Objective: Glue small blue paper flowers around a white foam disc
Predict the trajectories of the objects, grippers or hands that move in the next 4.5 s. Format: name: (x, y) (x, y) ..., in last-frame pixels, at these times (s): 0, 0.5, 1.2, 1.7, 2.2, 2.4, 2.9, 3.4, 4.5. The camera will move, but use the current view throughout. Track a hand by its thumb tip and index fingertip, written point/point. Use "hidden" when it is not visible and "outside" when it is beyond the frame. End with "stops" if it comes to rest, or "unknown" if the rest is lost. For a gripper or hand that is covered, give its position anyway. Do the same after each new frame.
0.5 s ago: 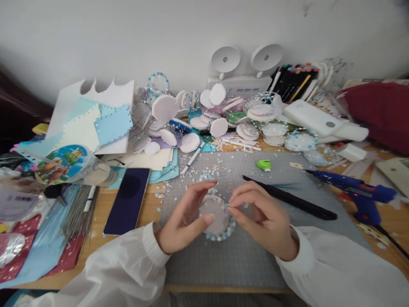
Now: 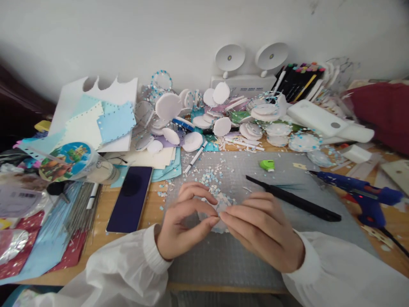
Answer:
teal tweezers: (289, 186) (289, 186) (288, 186) (288, 187) (347, 182) (296, 203) (268, 210) (261, 208) (256, 214)
left hand: (219, 221)/(219, 219) (219, 218)/(221, 210) (212, 205)/(214, 205) (207, 198)/(210, 199) (208, 199)/(212, 200) (210, 203)/(215, 203) (213, 207)/(216, 207) (213, 209)/(217, 210) (215, 217)/(219, 210)
right hand: (233, 221)/(222, 216) (230, 217)/(220, 212) (282, 184)/(271, 178) (292, 184)/(295, 187) (302, 182)/(316, 182) (271, 203)/(283, 204) (245, 214)/(255, 212) (243, 210)/(252, 209) (240, 211)/(254, 217)

